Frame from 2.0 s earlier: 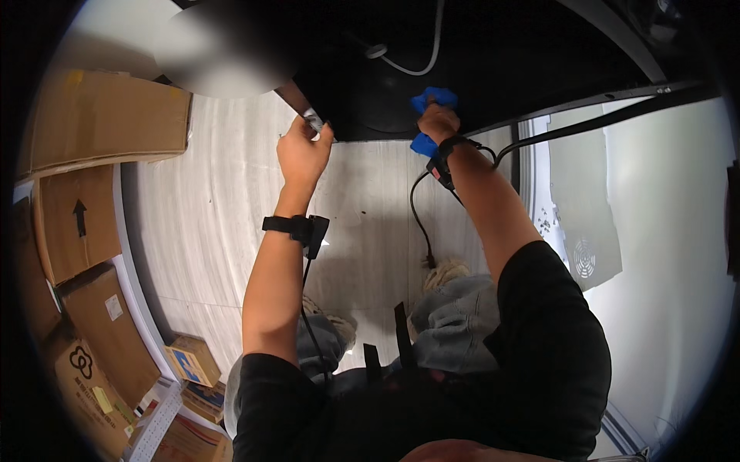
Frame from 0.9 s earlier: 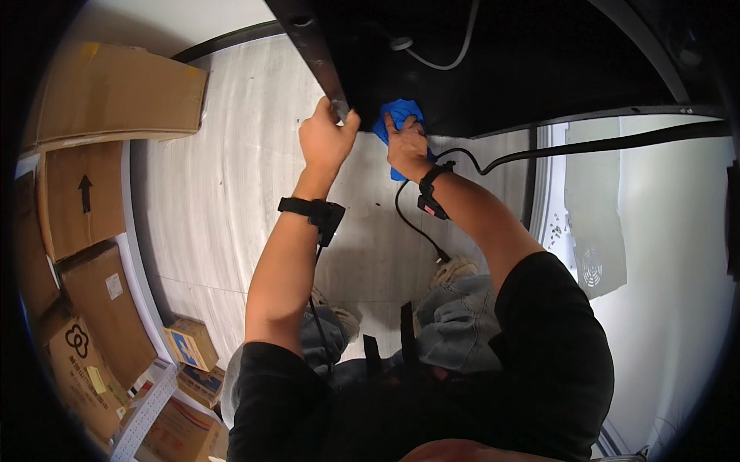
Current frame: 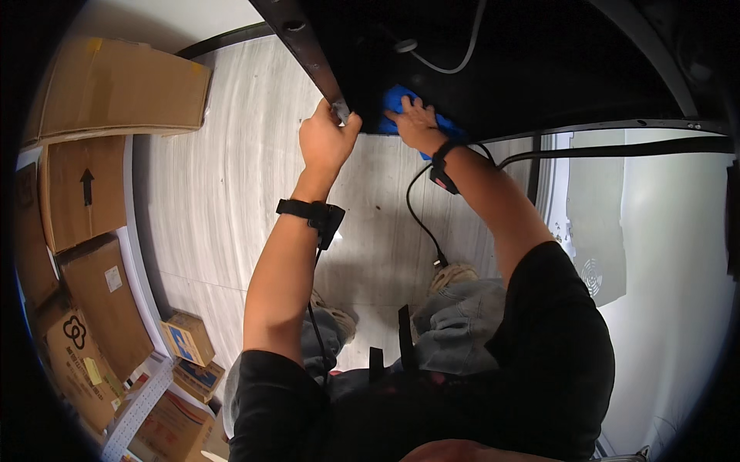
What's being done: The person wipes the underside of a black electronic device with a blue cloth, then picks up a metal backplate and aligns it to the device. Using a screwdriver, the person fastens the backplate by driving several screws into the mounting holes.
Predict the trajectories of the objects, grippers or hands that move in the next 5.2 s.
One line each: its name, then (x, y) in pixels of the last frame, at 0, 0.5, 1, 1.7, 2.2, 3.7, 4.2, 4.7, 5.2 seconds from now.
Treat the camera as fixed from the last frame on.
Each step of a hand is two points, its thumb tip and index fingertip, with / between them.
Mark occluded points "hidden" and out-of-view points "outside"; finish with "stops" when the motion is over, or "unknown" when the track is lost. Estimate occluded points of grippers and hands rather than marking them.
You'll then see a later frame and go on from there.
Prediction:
blue cloth: (407, 113) (447, 109) (418, 99) (443, 115) (435, 121) (403, 100) (429, 106) (416, 92) (395, 127)
right hand: (402, 123)/(389, 115) (441, 127)/(428, 127) (401, 110)/(388, 110) (438, 129)/(422, 127) (434, 139)/(423, 129) (382, 106)/(381, 100) (422, 122)/(416, 95) (398, 104)/(396, 85) (378, 140)/(368, 127)

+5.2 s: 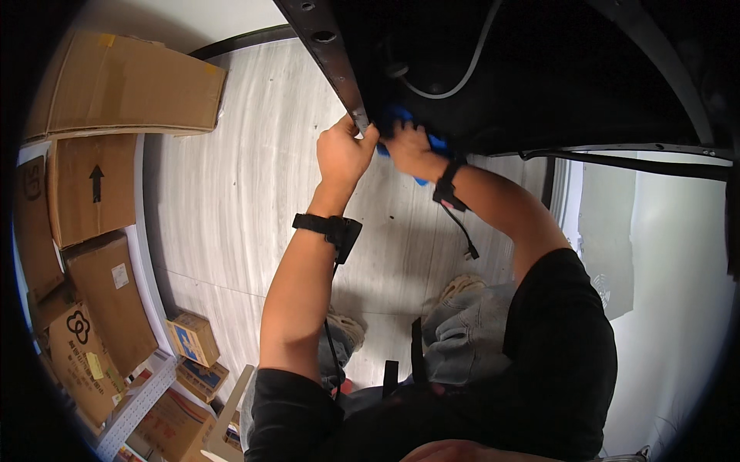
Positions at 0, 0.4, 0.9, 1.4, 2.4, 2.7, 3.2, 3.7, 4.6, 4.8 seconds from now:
blue cloth: (412, 136) (415, 123) (434, 100) (421, 136) (469, 117) (468, 114) (410, 166) (598, 309) (623, 149) (599, 163)
black power cord: (524, 155) (524, 155) (524, 155) (524, 155) (524, 155) (524, 155) (524, 155) (524, 155) (546, 160) (557, 164)
left hand: (372, 127)/(360, 126) (377, 125)/(360, 130) (372, 130)/(365, 124) (371, 123)/(355, 127) (367, 122)/(351, 127) (365, 123)/(350, 127) (366, 117)/(350, 121) (449, 179)/(453, 152) (554, 172)/(580, 128) (553, 171)/(584, 134)
right hand: (394, 149)/(384, 135) (399, 134)/(384, 132) (391, 98)/(390, 86) (389, 146)/(378, 140) (464, 119)/(469, 105) (454, 124)/(464, 100) (420, 185)/(397, 153) (562, 338)/(621, 359) (620, 169)/(631, 155) (595, 176)/(600, 158)

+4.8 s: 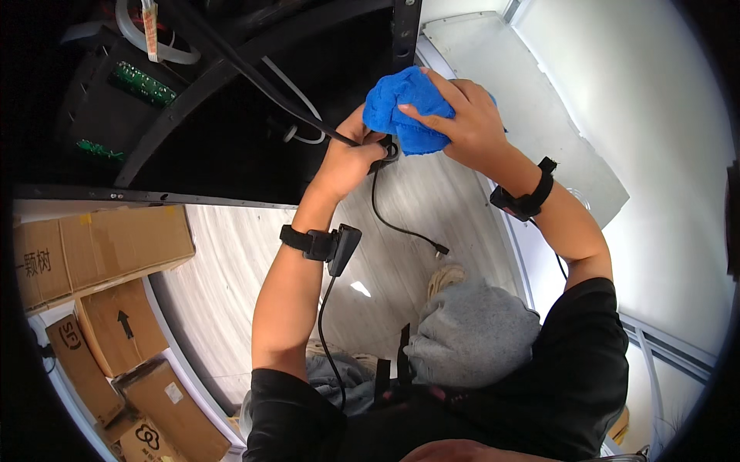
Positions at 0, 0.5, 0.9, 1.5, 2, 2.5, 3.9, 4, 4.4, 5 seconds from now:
blue cloth: (419, 110) (406, 130) (421, 161) (416, 172) (384, 226) (338, 191) (360, 178) (372, 173) (393, 167) (334, 185)
black power cord: (368, 146) (370, 154) (373, 161) (364, 164) (309, 204) stops
left hand: (385, 149)/(392, 100) (381, 156)/(387, 118) (383, 160)/(383, 127) (372, 174)/(372, 137) (250, 210)/(241, 203) (258, 194)/(235, 169) (254, 191)/(245, 185) (256, 194)/(243, 183) (253, 195)/(246, 196) (254, 195)/(246, 193)
right hand: (437, 119)/(401, 109) (424, 138)/(395, 128) (424, 167)/(398, 161) (417, 183)/(397, 172) (408, 226)/(369, 227) (323, 205)/(318, 202) (354, 189)/(340, 189) (365, 185)/(350, 184) (386, 178)/(372, 173) (331, 197)/(316, 186)

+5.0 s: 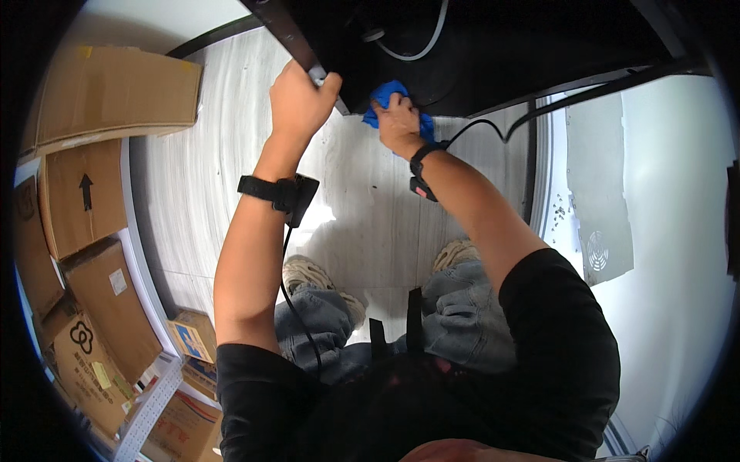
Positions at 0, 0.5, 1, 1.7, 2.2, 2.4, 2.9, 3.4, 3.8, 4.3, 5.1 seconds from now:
blue cloth: (395, 109) (448, 111) (402, 109) (441, 107) (374, 132) (378, 132) (421, 140) (476, 173) (489, 180) (591, 273) (552, 328)
left hand: (333, 76)/(320, 70) (332, 74)/(316, 75) (334, 78)/(319, 70) (338, 76)/(318, 76) (344, 74)/(329, 66) (344, 78)/(324, 50) (412, 124)/(419, 120) (462, 145)/(460, 128) (479, 219)/(482, 165) (571, 290)/(574, 256) (531, 330)/(541, 313)
right hand: (386, 120)/(374, 101) (440, 117)/(435, 98) (391, 115)/(388, 99) (429, 107)/(429, 93) (371, 125)/(367, 89) (375, 126)/(384, 68) (419, 150)/(461, 78) (514, 155)/(511, 144) (484, 213)/(503, 151) (625, 282)/(623, 253) (570, 336)/(564, 331)

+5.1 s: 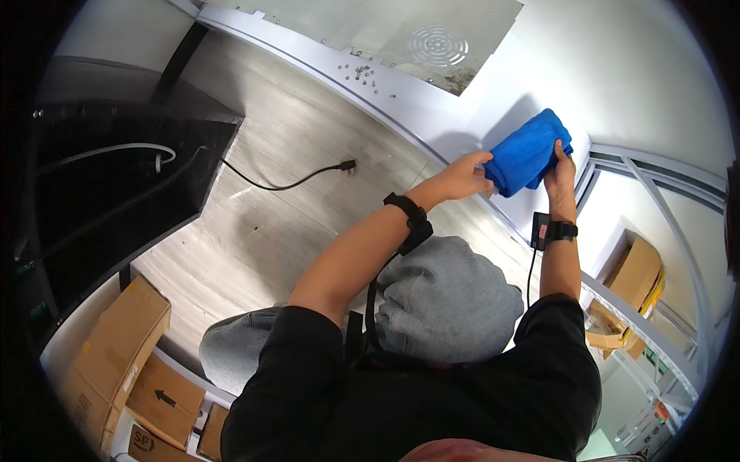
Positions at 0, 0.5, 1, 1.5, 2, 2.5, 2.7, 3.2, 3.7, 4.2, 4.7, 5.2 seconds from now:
gray metal backplate with vent: (376, 23) (376, 23) (376, 23) (376, 23) (376, 23) (376, 23) (376, 23) (376, 23) (372, 2) outside outside outside
left hand: (492, 185)/(491, 157) (445, 181)/(448, 159) (352, 167)/(354, 150) (347, 172)/(348, 158) (356, 164)/(358, 150) (386, 158)/(388, 146) (387, 157)/(390, 146) (399, 144)/(403, 135) (408, 66)/(414, 73) (416, 54)/(416, 55) (344, 6)/(375, 12) (238, 111)/(218, 74)
right hand: (557, 140)/(551, 139) (540, 137)/(547, 131) (392, 72)/(397, 65) (376, 57)/(385, 46) (435, 68)/(436, 63) (441, 111)/(442, 108) (432, 111)/(433, 109) (449, 99)/(444, 97) (488, 101)/(478, 99) (492, 23)/(493, 27) outside unknown

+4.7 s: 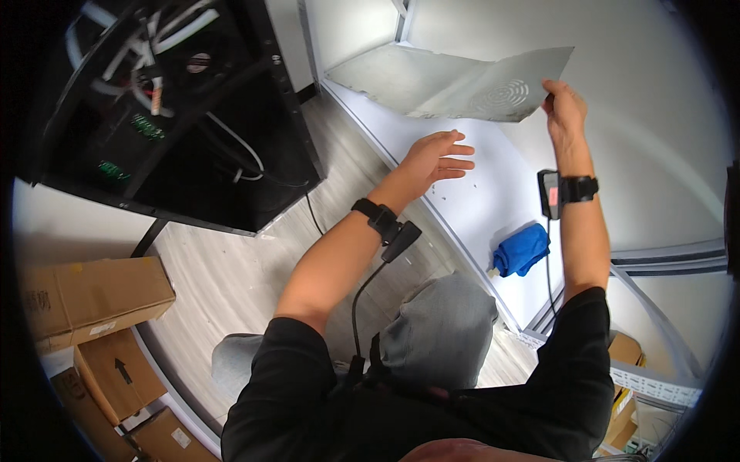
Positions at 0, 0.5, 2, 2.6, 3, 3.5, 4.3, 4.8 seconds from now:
gray metal backplate with vent: (451, 84) (448, 64) (365, 111) (343, 127) (256, 191) (226, 183) (168, 181) (174, 174)
black power cord: (305, 185) (305, 185) (267, 161) (226, 225) (193, 269) (172, 277) (124, 265) (124, 265)
left hand: (455, 134)/(462, 140) (381, 164)/(367, 136) (259, 141)/(248, 124) (210, 203)/(221, 210) (176, 250)/(183, 245) (175, 278)/(183, 258) (135, 197)/(143, 196) (114, 204)/(126, 208)
right hand: (545, 81)/(548, 81) outside outside (549, 13)/outside (369, 54)/(352, 45) (238, 77)/(227, 76) (190, 80)/(185, 75) (314, 72)/(339, 34)

